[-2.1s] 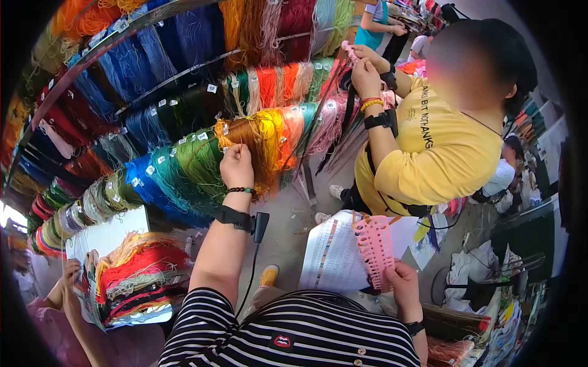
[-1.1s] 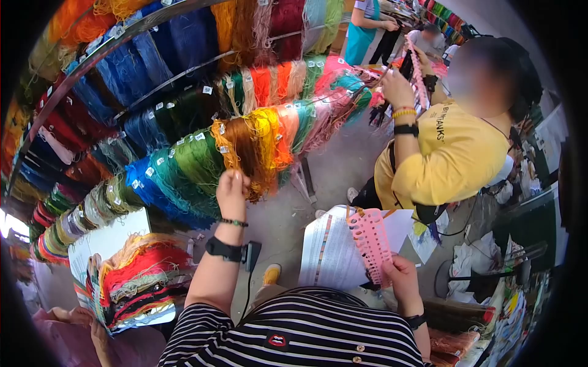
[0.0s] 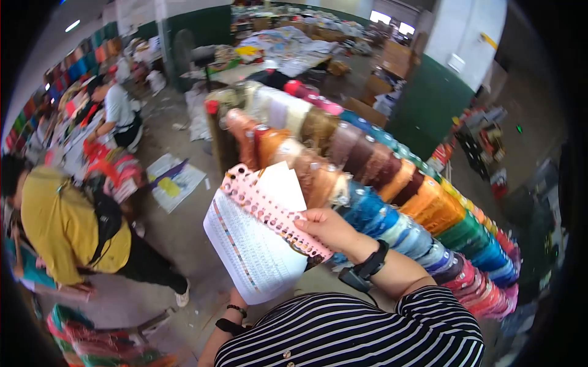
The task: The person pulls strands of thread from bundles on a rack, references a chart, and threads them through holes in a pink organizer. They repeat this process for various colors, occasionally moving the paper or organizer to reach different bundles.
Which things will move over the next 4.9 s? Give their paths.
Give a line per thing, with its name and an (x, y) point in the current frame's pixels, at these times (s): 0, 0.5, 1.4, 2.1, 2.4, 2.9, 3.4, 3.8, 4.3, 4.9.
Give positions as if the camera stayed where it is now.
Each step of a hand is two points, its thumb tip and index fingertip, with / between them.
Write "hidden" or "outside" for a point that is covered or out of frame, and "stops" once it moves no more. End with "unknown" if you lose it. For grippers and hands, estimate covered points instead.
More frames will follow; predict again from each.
pink thread organizer with holes: (274, 213) (396, 171) hidden (397, 166) (397, 166) (395, 168) (387, 166) (390, 169) stops
white paper color chart: (258, 237) (370, 179) stops
copper-brown thread strands: (254, 256) (304, 194) (383, 138) (386, 140) (433, 163) (402, 139) (380, 137) stops
left hand: (246, 282)/(249, 281) (281, 184)/(285, 190) (372, 138)/(370, 149) (349, 180)/(351, 186) (378, 190)/(377, 199) (380, 126)/(380, 129) (379, 127)/(376, 130) (383, 134)/(381, 132) stops
right hand: (297, 223)/(293, 227) (401, 173)/(399, 180) (394, 138)/(390, 143) (511, 155)/(508, 157) (524, 140)/(521, 141) (414, 137)/(411, 137) (386, 138)/(382, 143) (389, 138)/(385, 144) stops

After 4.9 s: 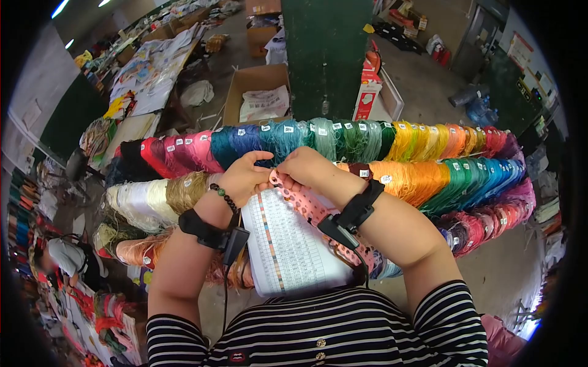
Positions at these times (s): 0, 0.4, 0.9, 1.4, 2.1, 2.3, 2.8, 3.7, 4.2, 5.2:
pink thread organizer with holes: (316, 214) (317, 213) (314, 215) (314, 219) (334, 218) (340, 220) (326, 229) (489, 171) (401, 193) (420, 189)
copper-brown thread strands: (275, 170) (276, 170) (262, 173) (275, 174) (248, 177) (216, 181) (269, 205) (420, 164) (370, 169) (371, 175)
left hand: (273, 174)/(270, 158) (272, 174)/(267, 159) (251, 169)/(247, 157) (263, 160)/(263, 149) (210, 163)/(216, 150) (125, 178)/(128, 161) (277, 243)/(278, 181) (228, 212)/(220, 197) (248, 223)/(253, 221) (246, 223)/(251, 224)
right hand: (278, 168)/(282, 179) (280, 170)/(285, 174) (283, 174)/(286, 173) (288, 173)/(288, 171) (319, 197)/(325, 206) (333, 203)/(340, 208) (314, 210)/(322, 216) (511, 156)/(504, 147) (414, 160)/(412, 156) (429, 203)/(422, 192)

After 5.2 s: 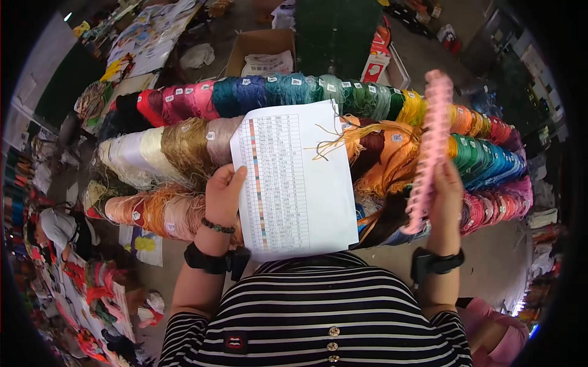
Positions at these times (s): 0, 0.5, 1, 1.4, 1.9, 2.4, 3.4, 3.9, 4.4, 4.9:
pink thread organizer with holes: (429, 152) (375, 175) hidden hidden hidden hidden hidden hidden hidden (383, 197)
left hand: (243, 169)/(248, 171) (207, 180)/(207, 168) outside outside outside outside outside outside outside outside
right hand: (440, 163)/(433, 152) (400, 182)/(404, 175) (300, 354)/(285, 337) outside outside outside outside outside outside outside

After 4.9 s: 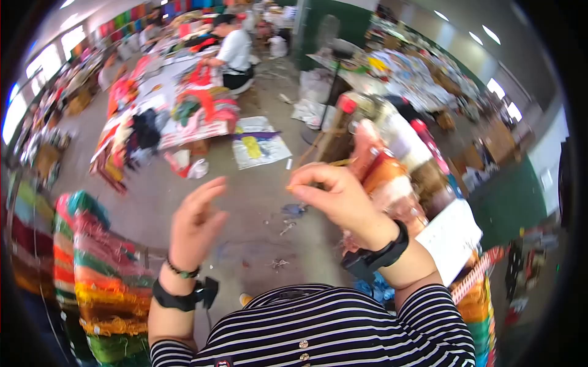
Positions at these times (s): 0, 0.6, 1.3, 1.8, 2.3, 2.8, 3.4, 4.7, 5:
pink thread organizer with holes: (478, 272) (478, 272) (475, 283) (465, 283) (465, 284) (467, 282) (468, 283) (463, 289) (467, 287)
golden-orange thread strands: (290, 188) (382, 226) (471, 257) (466, 254) (468, 255) (468, 253) (467, 261) (473, 255) (476, 248)
left hand: (216, 218)/(219, 196) (440, 232)/(437, 235) (494, 249)/(491, 250) (489, 252)/(488, 248) (488, 253)/(489, 247) (495, 247)/(496, 244) (491, 260)/(495, 254) (436, 199)/(433, 190) (450, 210)/(450, 197)
right hand: (300, 187)/(295, 183) (458, 247)/(452, 247) (498, 269)/(496, 269) (491, 256)/(486, 260) (490, 256)/(486, 261) (489, 258)/(487, 259) (493, 262)/(492, 262) (474, 289)/(471, 288) (476, 290)/(474, 288)

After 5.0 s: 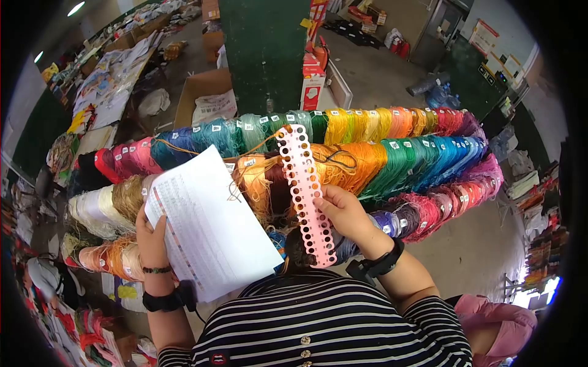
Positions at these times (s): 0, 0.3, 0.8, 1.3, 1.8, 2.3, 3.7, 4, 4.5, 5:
pink thread organizer with holes: (306, 195) (305, 194) (300, 199) (300, 199) (299, 199) (307, 198) (173, 213) stops
white paper color chart: (210, 224) (218, 213) (218, 214) (216, 215) (218, 214) (218, 216) (147, 217) (143, 221) stops
golden-orange thread strands: (257, 145) (255, 145) (164, 149) (164, 149) (164, 149) (164, 149) hidden hidden hidden hidden
left hand: (162, 217)/(150, 202) (170, 201)/(161, 188) (168, 220)/(161, 205) (170, 215)/(175, 213) (172, 214)/(178, 213) (173, 215)/(177, 214) (115, 229)/(115, 220) (123, 238)/(115, 223) (199, 268)/(200, 259) (197, 268)/(198, 260)
right hand: (315, 201)/(311, 198) (314, 200)/(309, 197) (310, 201)/(306, 203) (311, 202)/(307, 204) (311, 202)/(308, 207) (323, 195)/(318, 201) (332, 267)/(333, 259) (259, 286)/(256, 278) (226, 272)/(228, 270) (236, 281)/(235, 282)

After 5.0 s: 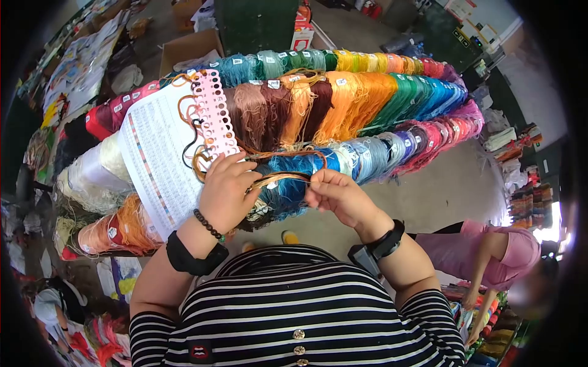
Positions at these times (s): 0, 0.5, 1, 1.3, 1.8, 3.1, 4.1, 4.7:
pink thread organizer with holes: (216, 122) (216, 122) (216, 122) (221, 139) (222, 137) (220, 139) (223, 143) (154, 205)
white paper color chart: (165, 156) (165, 156) (165, 156) (165, 156) (165, 156) (165, 156) (165, 156) (153, 208)
gray-blue thread strands: (303, 183) (271, 128) (228, 58) (194, 90) (197, 86) (189, 92) (146, 90) (71, 215)
left hand: (256, 189)/(258, 177) (255, 191)/(256, 178) (186, 127)/(191, 123) (182, 85)/(185, 86) (194, 88)/(188, 79) (185, 99)/(182, 81) (102, 85)/(111, 78) (31, 204)/(44, 185)

